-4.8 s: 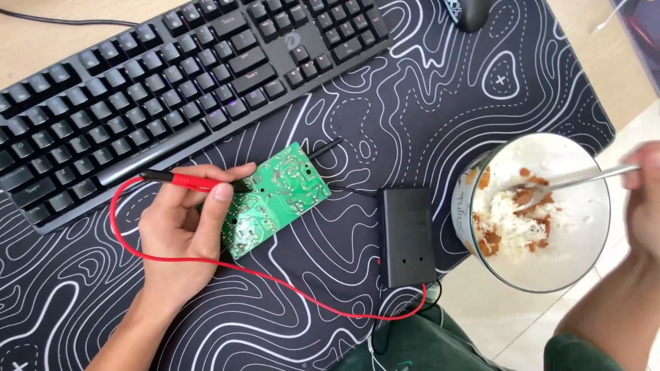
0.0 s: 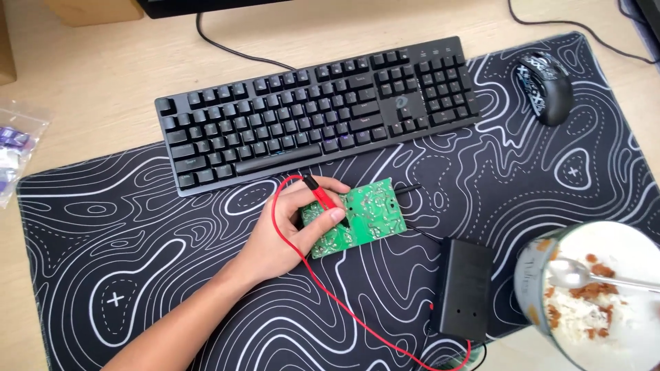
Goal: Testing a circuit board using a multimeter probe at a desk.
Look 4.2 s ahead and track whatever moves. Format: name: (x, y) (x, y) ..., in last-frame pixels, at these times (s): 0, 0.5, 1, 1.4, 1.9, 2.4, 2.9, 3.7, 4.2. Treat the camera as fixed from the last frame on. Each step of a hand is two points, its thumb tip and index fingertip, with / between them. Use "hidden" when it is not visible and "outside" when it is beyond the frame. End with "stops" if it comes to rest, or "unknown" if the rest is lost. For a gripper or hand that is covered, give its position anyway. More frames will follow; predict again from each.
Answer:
red and black probe with red lead: (325, 200) (323, 198) (329, 200) (369, 218) (423, 173) (411, 184) (412, 183) (411, 179) (407, 175)
left hand: (341, 213)/(343, 211) (340, 214)/(342, 211) (340, 210)/(344, 212) (371, 223)/(347, 224) (370, 257)/(345, 183) (367, 246)/(346, 187) stops

